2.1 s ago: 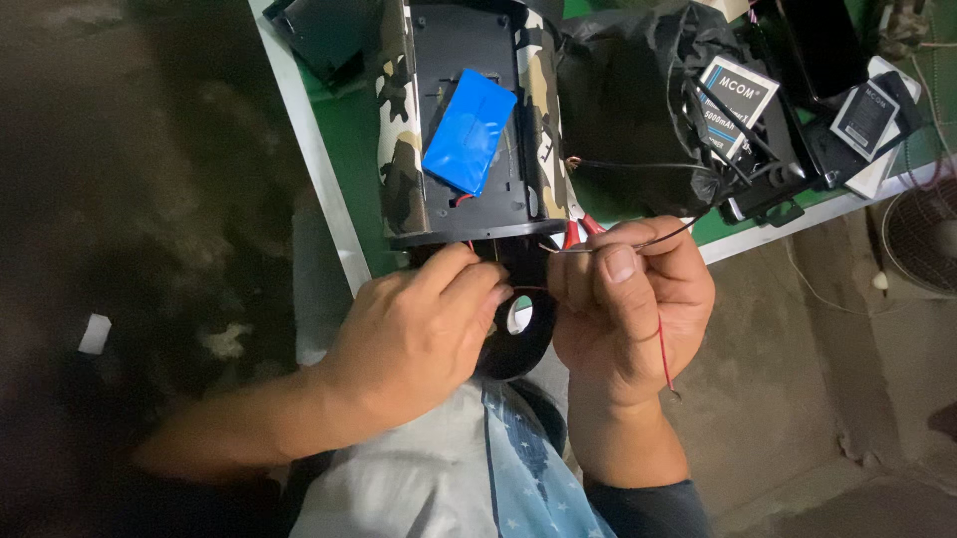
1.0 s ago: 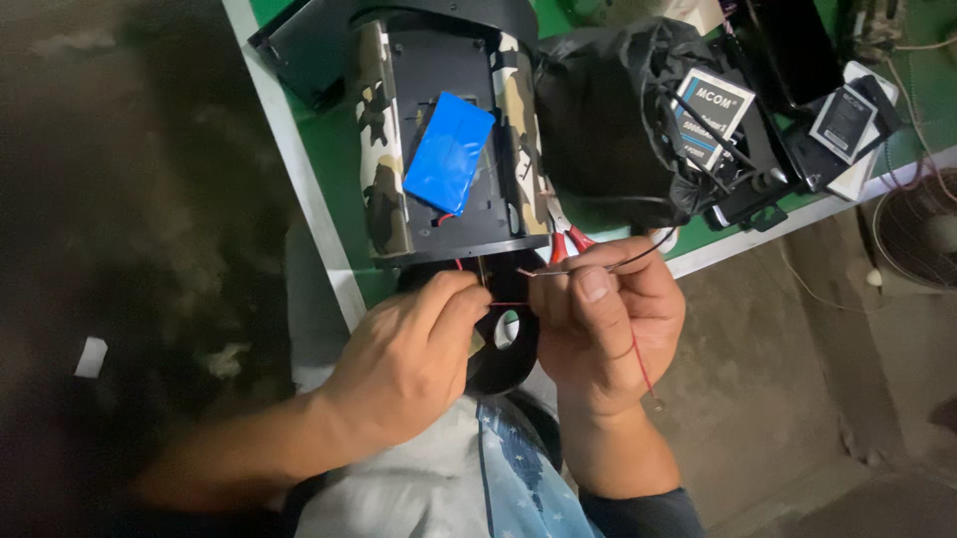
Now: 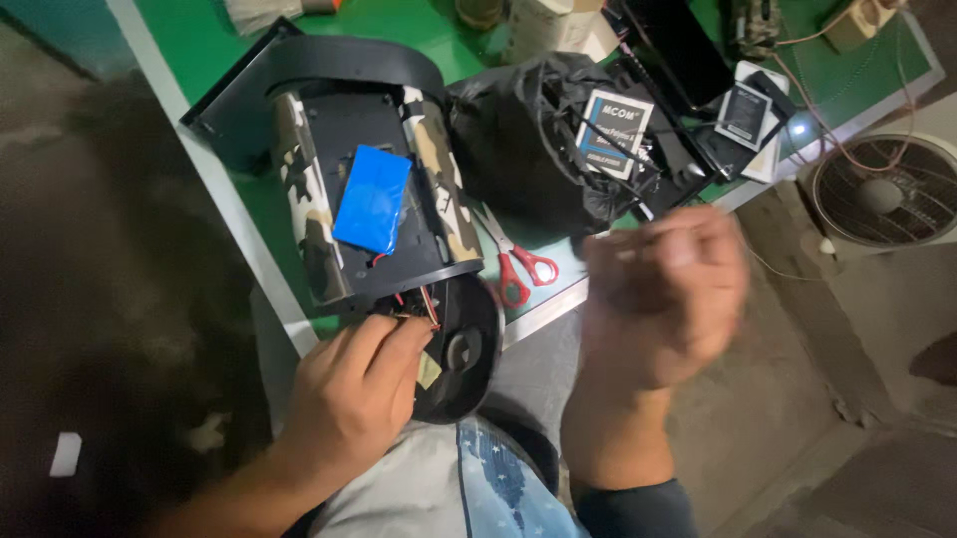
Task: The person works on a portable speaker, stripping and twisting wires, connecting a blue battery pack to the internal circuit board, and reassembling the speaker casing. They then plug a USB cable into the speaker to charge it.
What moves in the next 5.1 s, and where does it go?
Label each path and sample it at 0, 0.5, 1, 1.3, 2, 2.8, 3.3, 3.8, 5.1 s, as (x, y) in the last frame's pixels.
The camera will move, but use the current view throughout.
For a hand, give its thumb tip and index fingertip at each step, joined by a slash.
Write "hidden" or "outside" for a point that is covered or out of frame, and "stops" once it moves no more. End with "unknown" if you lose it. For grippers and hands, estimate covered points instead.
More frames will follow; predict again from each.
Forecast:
red and black wire pair: (658, 262) (651, 317) (566, 204) (526, 247) (530, 252) (603, 198) (617, 163) (578, 187) (496, 243)
left hand: (418, 350)/(424, 322) (460, 322)/(443, 216) (464, 253)/(487, 237) (534, 300)/(547, 280) (486, 256)/(508, 223) (550, 208)/(549, 185) (605, 171)/(611, 129) (545, 159)/(559, 158) (472, 210)/(481, 198)
right hand: (685, 241)/(666, 245) (593, 291)/(599, 288) (594, 239)/(572, 220) (564, 247)/(542, 253) (538, 271)/(529, 251) (617, 206)/(613, 204) (635, 171)/(633, 176) (637, 176)/(665, 129) (555, 148)/(555, 143)

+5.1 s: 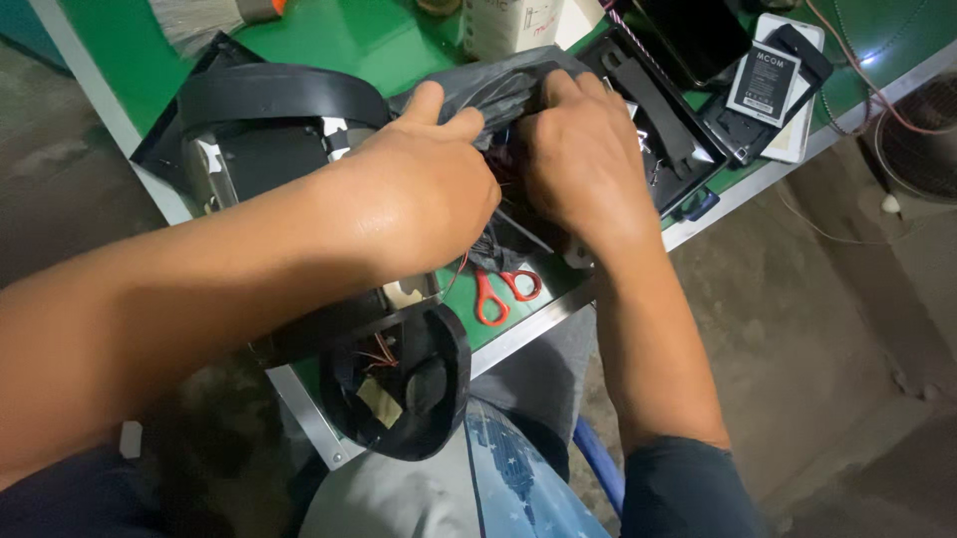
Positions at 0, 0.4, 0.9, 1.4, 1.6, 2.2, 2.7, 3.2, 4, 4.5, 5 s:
red and black wire pair: (461, 266) (457, 271) (474, 239) (575, 251) (554, 264) (530, 291) (507, 316) (547, 298) (537, 356) (516, 265) (480, 208)
multicolored wire bundle: hidden (573, 76) (683, 36) (589, 158) (563, 220) (502, 243) (485, 246) (505, 242) (538, 236) (551, 174) (533, 163)
black drawstring bag: (505, 134) (510, 161) (525, 161) (422, 319) stops
left hand: (429, 234)/(442, 217) (439, 230)/(440, 216) (426, 211)/(467, 201) (536, 207)/(574, 180) (509, 251)/(547, 232) (467, 309)/(494, 268) (472, 322)/(499, 295) (482, 263)/(528, 254) (506, 318)/(525, 308) (446, 214)/(477, 211) (419, 234)/(452, 224)
right hand: (527, 150)/(526, 144) (581, 84)/(585, 82) (675, 73)/(682, 62) (606, 184)/(606, 178) (582, 227)/(564, 214) (523, 253)/(526, 244) (535, 276)/(534, 252) (563, 237)/(539, 242) (590, 222)/(582, 223) (606, 164)/(566, 176) (629, 186)/(619, 171)

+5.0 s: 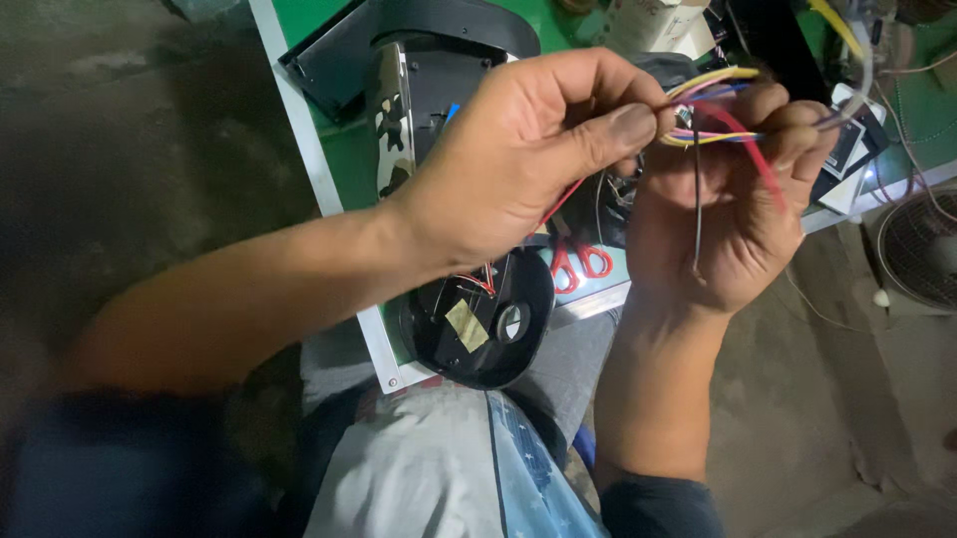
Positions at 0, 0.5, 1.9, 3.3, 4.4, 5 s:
red and black wire pair: (710, 117) (730, 176) hidden hidden hidden hidden
multicolored wire bundle: (733, 105) (781, 106) (649, 192) (621, 136) (629, 136) (651, 111)
left hand: (649, 130)/(665, 135) (679, 185)/(687, 186) (641, 213)/(643, 217) (606, 91)/(634, 99) (619, 121)/(640, 101) (650, 78)/(616, 89)
right hand: (783, 153)/(779, 138) (787, 147)/(789, 154) (674, 180)/(655, 174) (682, 152)/(675, 137) (681, 139)/(669, 139) (670, 152)/(680, 139)

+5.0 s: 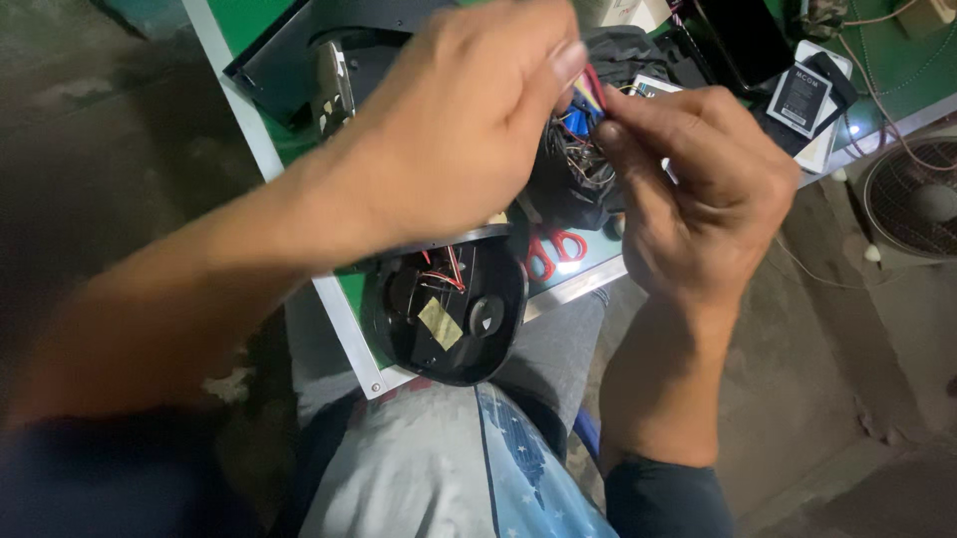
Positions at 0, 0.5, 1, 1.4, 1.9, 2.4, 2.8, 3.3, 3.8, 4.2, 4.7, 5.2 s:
multicolored wire bundle: (591, 90) (688, 56) (625, 76) (712, 92) (716, 69) (707, 71) (699, 73) (691, 75) (671, 114) (677, 109) (639, 92) (713, 78)
left hand: (580, 55)/(548, 70) (606, 143)/(598, 130) (609, 128)/(590, 133) (658, 115)/(657, 76) (622, 112)/(674, 80) (657, 76)/(685, 56) (665, 87)/(710, 60) (652, 62)/(693, 42) (641, 134)/(684, 89) (641, 104)/(663, 89) (648, 43)/(633, 40) unknown
right hand: (619, 130)/(627, 115) (694, 86)/(677, 61) (631, 140)/(625, 97) (720, 109)/(689, 114) (713, 81)/(728, 70) (703, 67)/(683, 79) (740, 84)/(712, 90) (729, 80)/(735, 72) (707, 104)/(726, 96) (688, 118)/(697, 115) (659, 131)/(674, 121) (693, 88)/(718, 56)

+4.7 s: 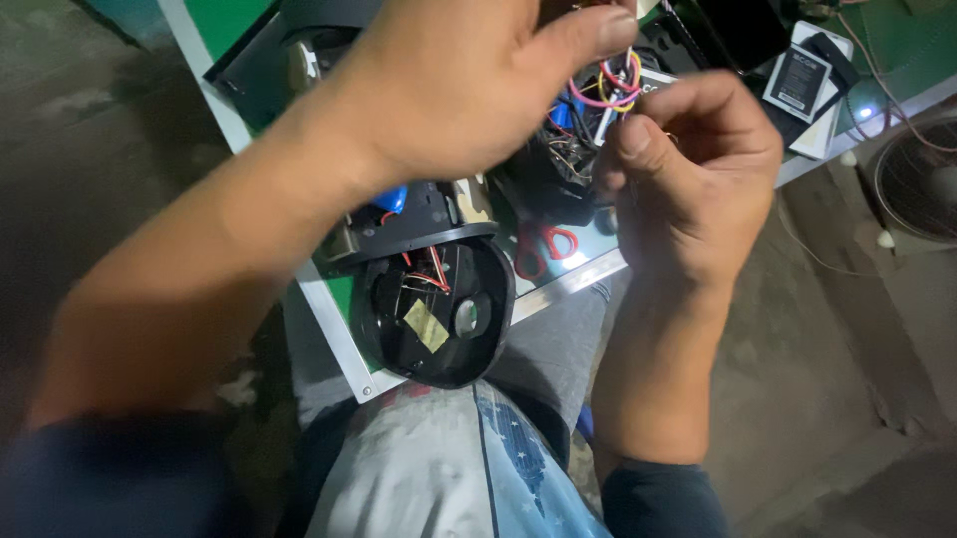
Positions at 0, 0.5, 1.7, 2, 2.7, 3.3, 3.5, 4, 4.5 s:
multicolored wire bundle: (610, 82) (692, 64) hidden hidden hidden hidden hidden hidden hidden
blue two-cell battery pack with leads: (561, 115) (561, 115) hidden hidden (661, 22) (690, 17) (703, 28) (805, 22) outside
black drawstring bag: (561, 149) (561, 149) (547, 114) (535, 117) (545, 159) stops
right hand: (633, 122)/(650, 111) (672, 75)/(697, 41) (599, 79)/(607, 58) (610, 79)/(607, 46) (710, 19)/outside outside (756, 13)/(760, 4) (864, 21)/(839, 9) outside/(856, 8)

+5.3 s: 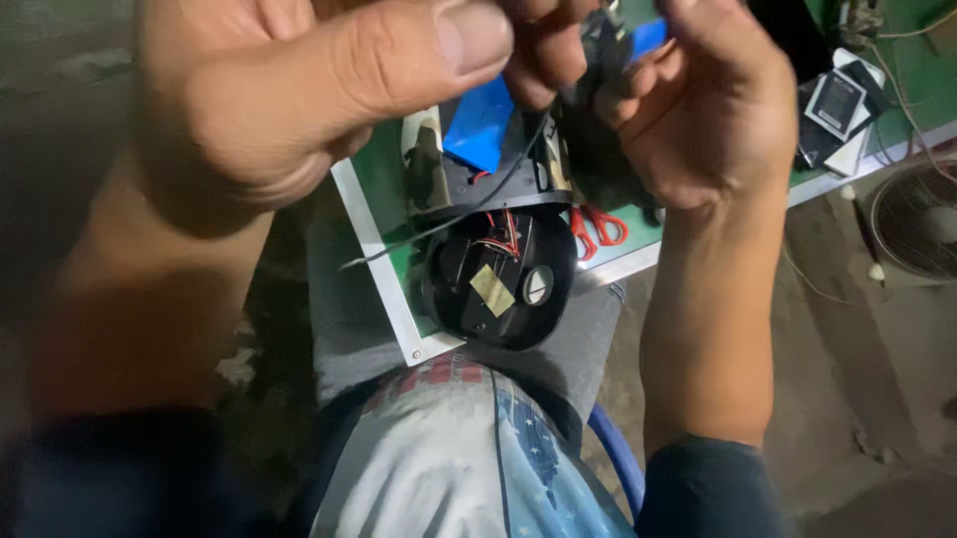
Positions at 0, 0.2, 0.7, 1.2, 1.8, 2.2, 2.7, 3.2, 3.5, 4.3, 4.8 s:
blue two-cell battery pack with leads: (636, 42) (606, 42) (604, 128) (566, 174) (470, 260) (365, 323) (346, 221) hidden hidden hidden (496, 96)
left hand: (425, 54)/(490, 37) (433, 10)/(478, 25) outside/(396, 14) (275, 152)/(315, 165) (116, 116)/(176, 150) (178, 205)/(234, 246) (247, 60)/(278, 110) (393, 151)/(401, 169) (380, 215)/(396, 227) (455, 273)/(504, 267) (468, 280)/(503, 277)
right hand: (696, 5)/(678, 40) (661, 19)/(632, 1) (646, 134)/(643, 87) (606, 189)/(596, 120) (498, 292)/(513, 216) (437, 370)/(441, 253) (355, 389)/(354, 289) (330, 312)/(360, 225) (326, 333)/(355, 266) (522, 130)/(517, 115) (553, 187)/(541, 160)

